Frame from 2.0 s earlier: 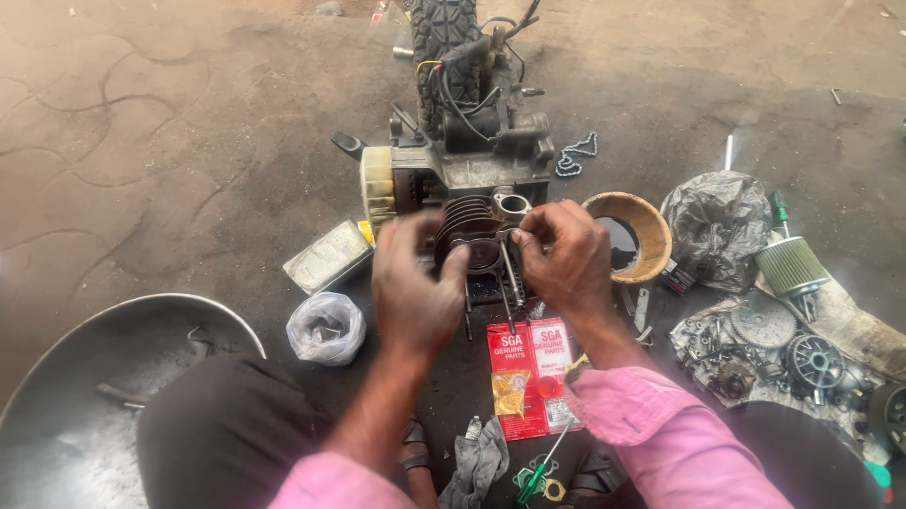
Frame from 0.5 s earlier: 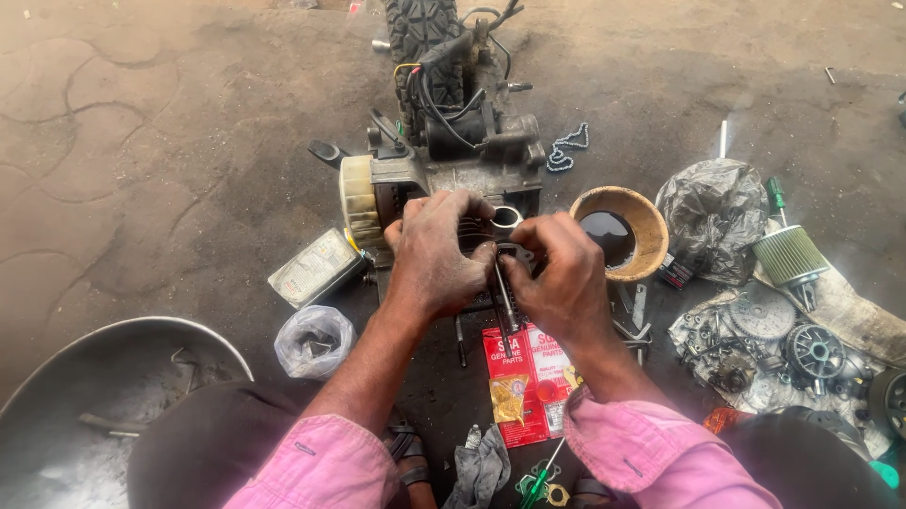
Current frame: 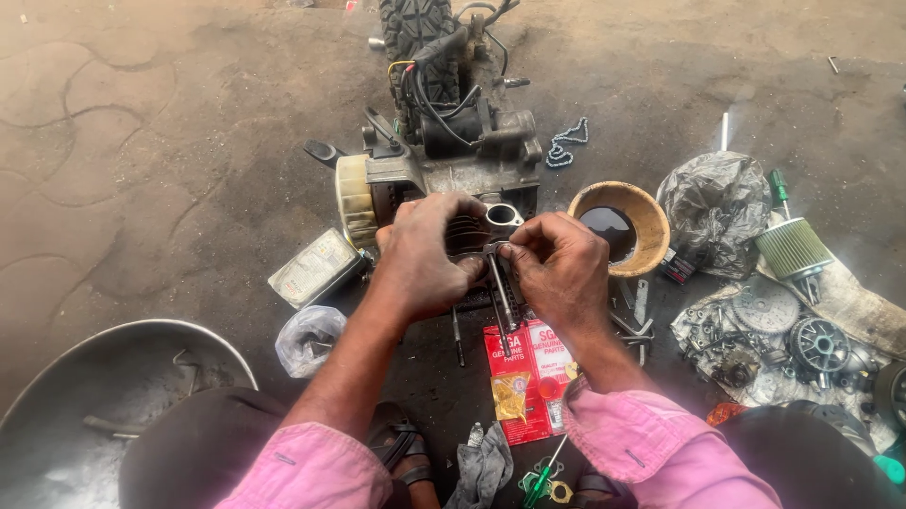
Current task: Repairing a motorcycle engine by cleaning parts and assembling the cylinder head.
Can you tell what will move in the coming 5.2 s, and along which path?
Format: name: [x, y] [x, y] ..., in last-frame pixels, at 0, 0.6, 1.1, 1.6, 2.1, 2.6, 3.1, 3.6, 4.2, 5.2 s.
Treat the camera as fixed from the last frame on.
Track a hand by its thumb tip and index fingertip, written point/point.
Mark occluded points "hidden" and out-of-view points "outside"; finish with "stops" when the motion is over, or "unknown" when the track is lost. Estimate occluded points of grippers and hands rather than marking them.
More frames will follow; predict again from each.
grey cloth rag: [481, 464] [481, 464] [481, 464] [481, 464] [481, 464] [481, 464] [481, 464] [481, 464] [454, 499] [526, 457]
left hand: [480, 266]/[479, 215] [491, 262]/[482, 202] [491, 263]/[485, 208] [489, 266]/[492, 208] [492, 254]/[489, 210] [490, 252]/[486, 209] [436, 259]/[437, 191] [432, 317]/[394, 234] [447, 498]/[422, 433] [500, 466]/[509, 432]
right hand: [503, 247]/[513, 242] [509, 249]/[533, 230] [500, 256]/[514, 202] [503, 252]/[514, 200] [502, 253]/[511, 199] [504, 254]/[511, 201] [518, 267]/[529, 194] [546, 339]/[545, 322] [468, 482]/[477, 475] [531, 476]/[537, 453]

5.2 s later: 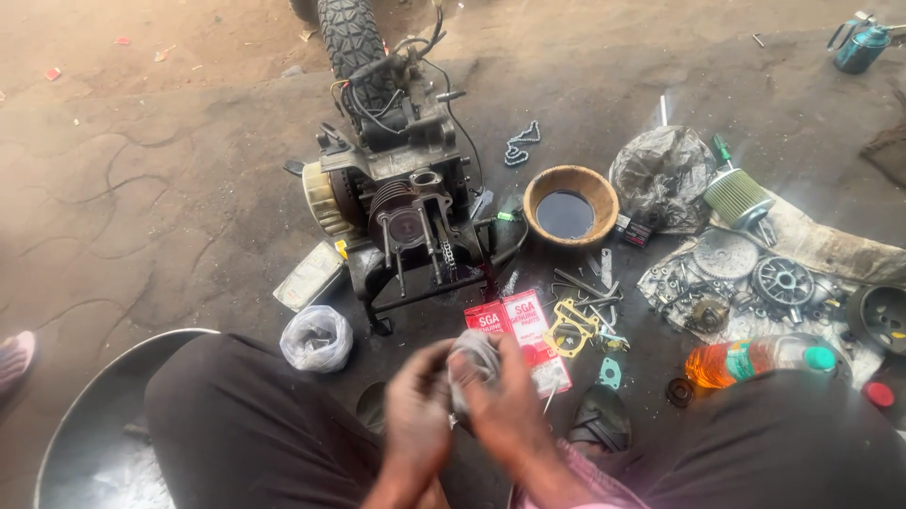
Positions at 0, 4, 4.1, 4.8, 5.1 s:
grey cloth rag: [474, 365] hidden [581, 335] [498, 405] [455, 457]
left hand: [451, 371]/[457, 345] outside outside outside/[249, 418] outside/[275, 388]
right hand: [458, 354]/[472, 348] [495, 395]/[472, 364] [441, 419]/[414, 385] [487, 470]/[459, 441] outside

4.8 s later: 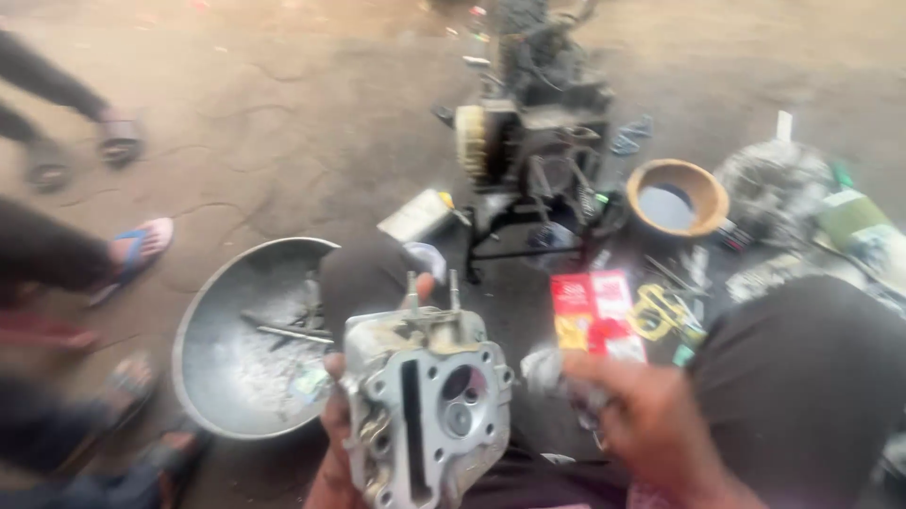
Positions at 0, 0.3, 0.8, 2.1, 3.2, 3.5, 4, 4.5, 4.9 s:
grey cloth rag: [558, 376] [510, 414] [530, 392] stops
silver cylinder head: [428, 407] [439, 381] [476, 294] [599, 278] [578, 290] [568, 280] [561, 257] stops
left hand: [315, 379]/[416, 300] [368, 354]/[424, 287] [424, 299]/[393, 243] [528, 323]/[528, 292] [550, 344]/[535, 303] [519, 282]/[559, 293] unknown
right hand: [592, 398]/[570, 369] [538, 432]/[538, 418] [551, 361]/[525, 289] [655, 240]/[614, 236] [618, 242]/[612, 217] [611, 241]/[609, 223] [602, 235]/[606, 221] [625, 244]/[610, 226] [610, 233]/[600, 223]

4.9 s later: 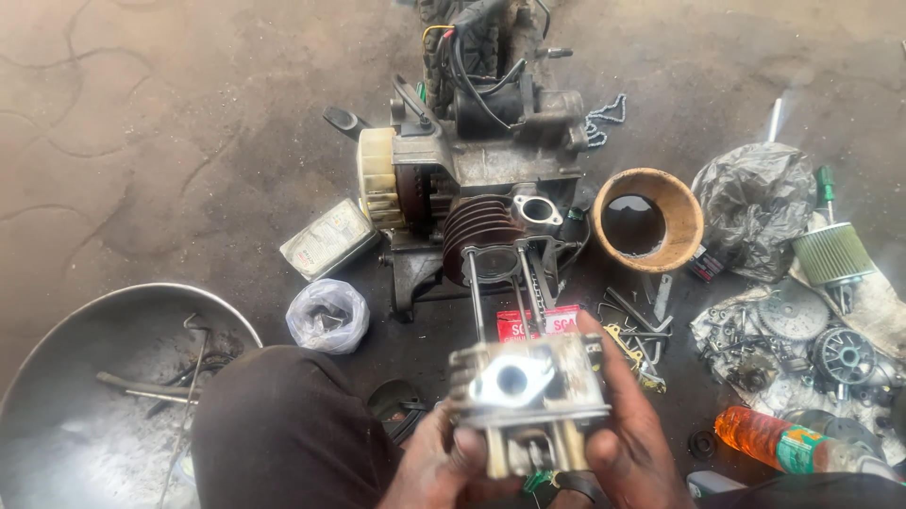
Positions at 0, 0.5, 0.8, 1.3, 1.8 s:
silver cylinder head: [528, 403] [513, 373] [514, 370] [509, 373] outside
left hand: [469, 448]/[497, 392] [454, 380]/[504, 394] [460, 369]/[506, 379] [476, 384]/[504, 393] [402, 490]/[444, 464]
right hand: [608, 433]/[581, 326] [585, 368]/[568, 306] [583, 367]/[556, 304] [578, 386]/[555, 318] [595, 508]/[561, 457]

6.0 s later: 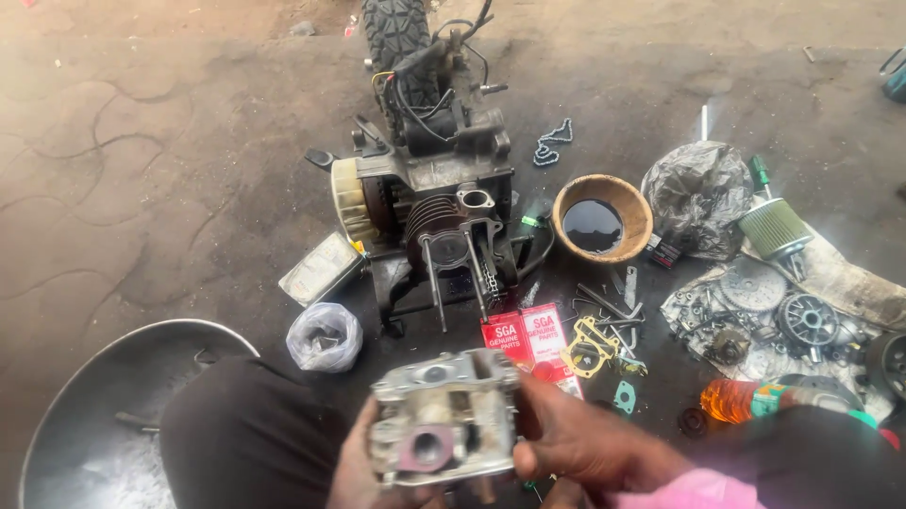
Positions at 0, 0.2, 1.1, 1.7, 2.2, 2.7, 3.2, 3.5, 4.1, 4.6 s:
silver cylinder head: [444, 418] [476, 395] [504, 411] [507, 403] [497, 387] [478, 361] [463, 362] [457, 359] [465, 354] [470, 364]
left hand: outside/[411, 422] [461, 454]/[441, 372] [460, 445]/[441, 385] [455, 420]/[452, 384] [449, 406]/[452, 389] [440, 372]/[447, 376] [448, 366]/[456, 373] [440, 366]/[452, 373] [442, 373]/[466, 389] [430, 379]/[453, 359]
right hand: [525, 454]/[470, 364] [538, 415]/[494, 357] [564, 444]/[554, 378] [561, 380]/[543, 381] [557, 352]/[512, 355] [548, 325]/[500, 339] [543, 312]/[508, 356] [527, 297]/[503, 317] [508, 316]/[498, 326] [530, 316]/[503, 339]

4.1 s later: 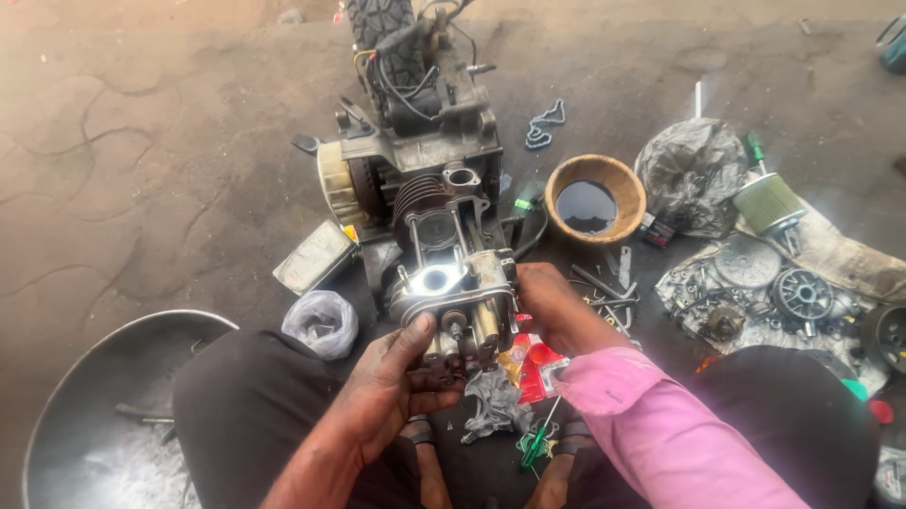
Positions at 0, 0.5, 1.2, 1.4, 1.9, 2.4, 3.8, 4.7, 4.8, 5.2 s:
left hand: [425, 317]/[452, 338] [410, 317]/[438, 310] [405, 318]/[423, 293] [405, 315]/[429, 293] [369, 312]/[424, 305] [442, 302]/[473, 288] [464, 311]/[477, 305] [471, 302]/[490, 299] [471, 306]/[491, 302] [461, 313]/[474, 309]
right hand: [495, 272]/[485, 283] [515, 270]/[490, 294] [527, 253]/[512, 304] [528, 252]/[509, 285] [527, 244]/[511, 284] [518, 238]/[510, 284] [521, 282]/[520, 276] [532, 233]/[495, 258] [529, 233]/[493, 258] [535, 229]/[521, 279]

